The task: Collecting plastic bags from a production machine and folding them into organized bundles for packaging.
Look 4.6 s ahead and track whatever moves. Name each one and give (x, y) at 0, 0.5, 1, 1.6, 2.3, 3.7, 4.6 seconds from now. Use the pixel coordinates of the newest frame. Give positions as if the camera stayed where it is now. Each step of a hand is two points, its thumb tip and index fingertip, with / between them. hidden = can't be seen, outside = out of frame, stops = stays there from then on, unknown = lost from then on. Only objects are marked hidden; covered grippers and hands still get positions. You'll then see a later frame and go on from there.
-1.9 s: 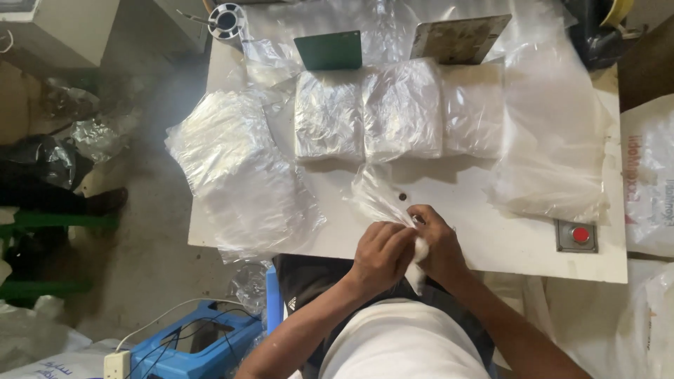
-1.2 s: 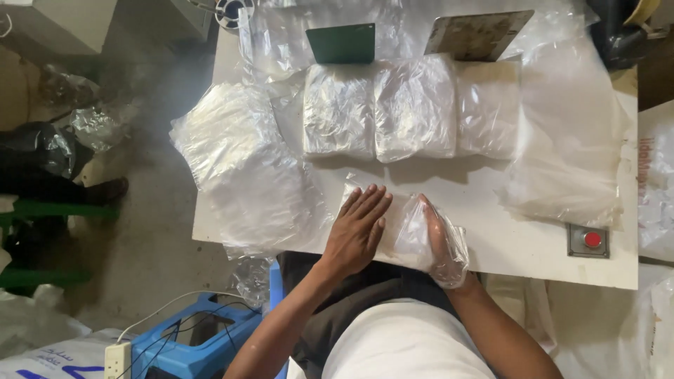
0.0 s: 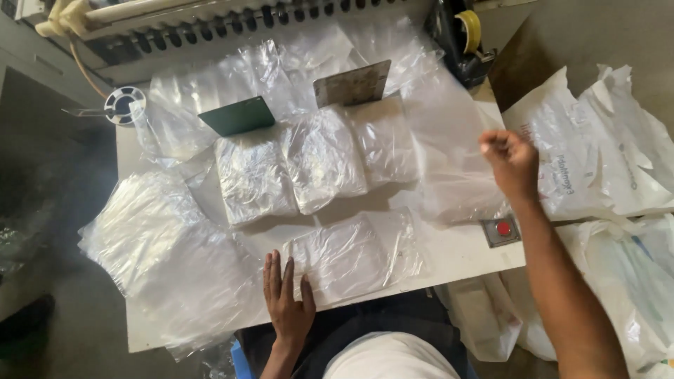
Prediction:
stack of translucent plastic bags: (453, 147) (463, 147) (401, 315) outside (350, 281) (354, 288) (418, 237)
left hand: (302, 277)/(291, 259) (333, 283)/(307, 266) (380, 365)/(375, 353) (330, 345)/(334, 325) (320, 297)/(313, 288) (323, 287)/(317, 276) (298, 273)/(302, 258)
right hand: (477, 149)/(480, 141) (478, 137)/(481, 123) (451, 329)/(446, 296) (376, 378)/(336, 373) (370, 294)/(362, 275) (371, 287)/(370, 284) (434, 247)/(442, 237)

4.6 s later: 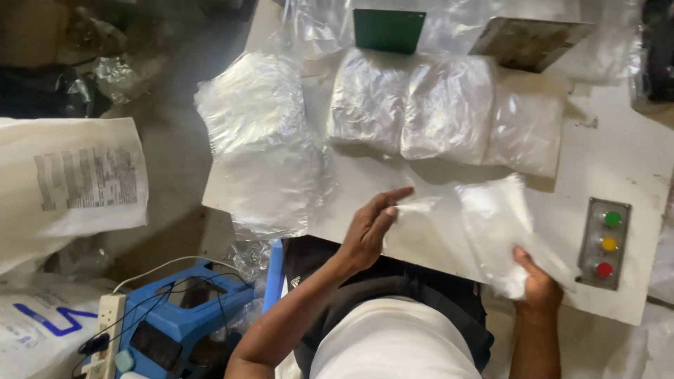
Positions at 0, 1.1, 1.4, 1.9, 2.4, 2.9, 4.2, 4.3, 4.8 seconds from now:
stack of translucent plastic bags: (503, 232) (501, 245) (402, 252) (431, 235) (434, 238) (441, 224) (444, 232) (453, 229) (443, 229)
clear plastic wrapper bag: (427, 221) (399, 221) (424, 224) (421, 215) (418, 220) (429, 206) (458, 234) (463, 231) (450, 223)
left hand: (390, 206)/(395, 195) (368, 204)/(368, 198) (374, 217)/(371, 214) (387, 216)/(387, 189) (395, 210)/(402, 192) (428, 236)/(424, 242) (437, 260)/(443, 234) (435, 242)/(440, 217) (423, 236)/(427, 205)
right hand: (518, 249)/(529, 244) (515, 261)/(524, 246) (419, 261)/(420, 243) (438, 264)/(432, 243) (456, 261)/(442, 237) (442, 246)/(450, 229) (487, 221)/(494, 194) (409, 229)/(411, 192) (459, 226)/(477, 204)

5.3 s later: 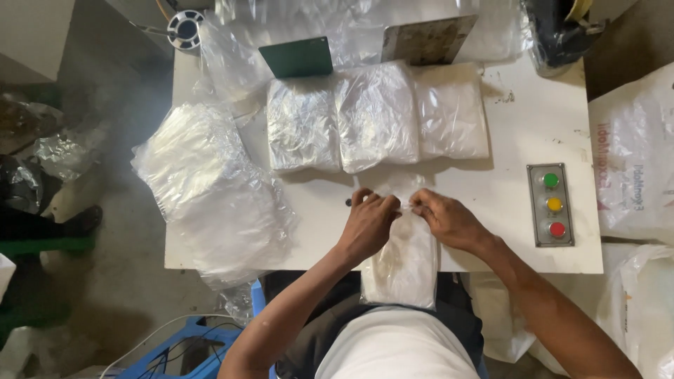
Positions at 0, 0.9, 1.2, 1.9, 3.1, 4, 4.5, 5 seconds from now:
stack of translucent plastic bags: (400, 258) (383, 249) (345, 216) (361, 213) (444, 114) stops
stack of translucent plastic bags: hidden hidden hidden hidden (266, 25) (280, 30) (172, 35) (196, 144)
stack of translucent plastic bags: hidden hidden hidden hidden outside outside (520, 41) (531, 143)
clear plastic wrapper bag: (400, 247) (384, 248) (346, 215) (360, 212) (443, 114) hidden hidden hidden
left hand: (400, 214)/(395, 206) (379, 236)/(372, 238) (352, 238)/(351, 228) (392, 229)/(392, 226) (391, 148)/(381, 115) (234, 11)/(242, 46) (191, 67)/(179, 80) (214, 195)/(203, 174)
right hand: (413, 206)/(413, 204) (508, 127)/(505, 130) outside/(583, 25) (444, 176)/(441, 185) (419, 105)/(422, 83) (443, 25)/outside (534, 71)/(559, 43) (486, 223)/(503, 150)

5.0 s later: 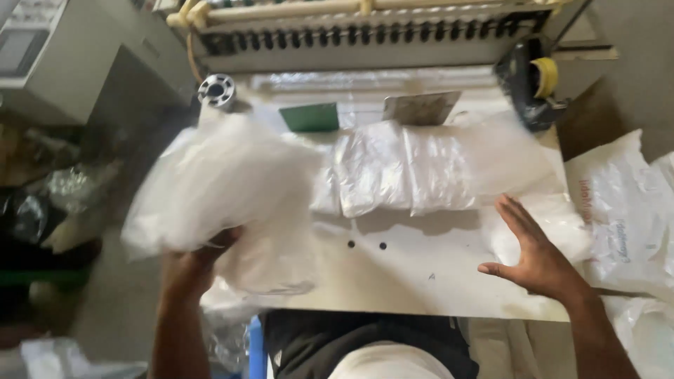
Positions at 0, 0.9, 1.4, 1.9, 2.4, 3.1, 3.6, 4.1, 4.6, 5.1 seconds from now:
stack of translucent plastic bags: (226, 189) (380, 295) (370, 279) (367, 299) (388, 301) (416, 305) (441, 289) (389, 297) (377, 266) (367, 247)
clear plastic wrapper bag: hidden hidden hidden hidden (221, 276) (362, 275) (357, 279) (367, 279) (369, 257) (373, 249)
left hand: (236, 235)/(226, 216) (350, 314)/(350, 303) (331, 255)/(322, 240) (344, 278)/(334, 265) (236, 270)/(236, 276) (317, 277)/(358, 276) (349, 278)/(346, 280) (350, 275)/(352, 261) (398, 298)/(399, 292) (412, 329)/(423, 331)
right hand: (484, 270)/(496, 203) (433, 326)/(428, 300) (387, 307)/(381, 273) (381, 302)/(380, 285) (395, 298)/(387, 284) (437, 340)/(426, 303) (443, 301)/(449, 278) (406, 305)/(398, 283) (398, 279)/(395, 263) (387, 243)/(390, 271)

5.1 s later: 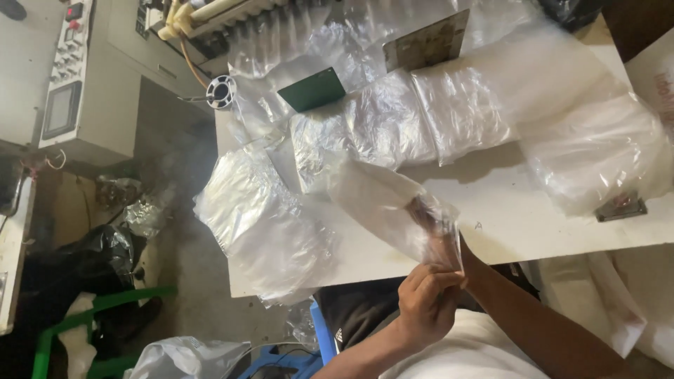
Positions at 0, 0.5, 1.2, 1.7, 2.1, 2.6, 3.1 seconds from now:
stack of translucent plastic bags: (390, 208) (416, 228) (390, 230) stops
stack of translucent plastic bags: (574, 116) (574, 116) (574, 116) (569, 141) (567, 220) (472, 334) (454, 341)
clear plastic wrapper bag: (392, 208) (408, 226) (392, 228) stops
left hand: (453, 283)/(465, 283) (405, 265)/(388, 235) (374, 237)/(358, 217) (331, 250)/(330, 245) (500, 245)/(442, 190) (425, 312)/(432, 322) (414, 305)/(457, 310)
right hand: (416, 201)/(425, 228) (455, 199)/(452, 185) (523, 156)/(512, 145) (559, 94)/(563, 92) (593, 236)/(570, 209) (485, 335)/(429, 305) (480, 339)/(433, 305)

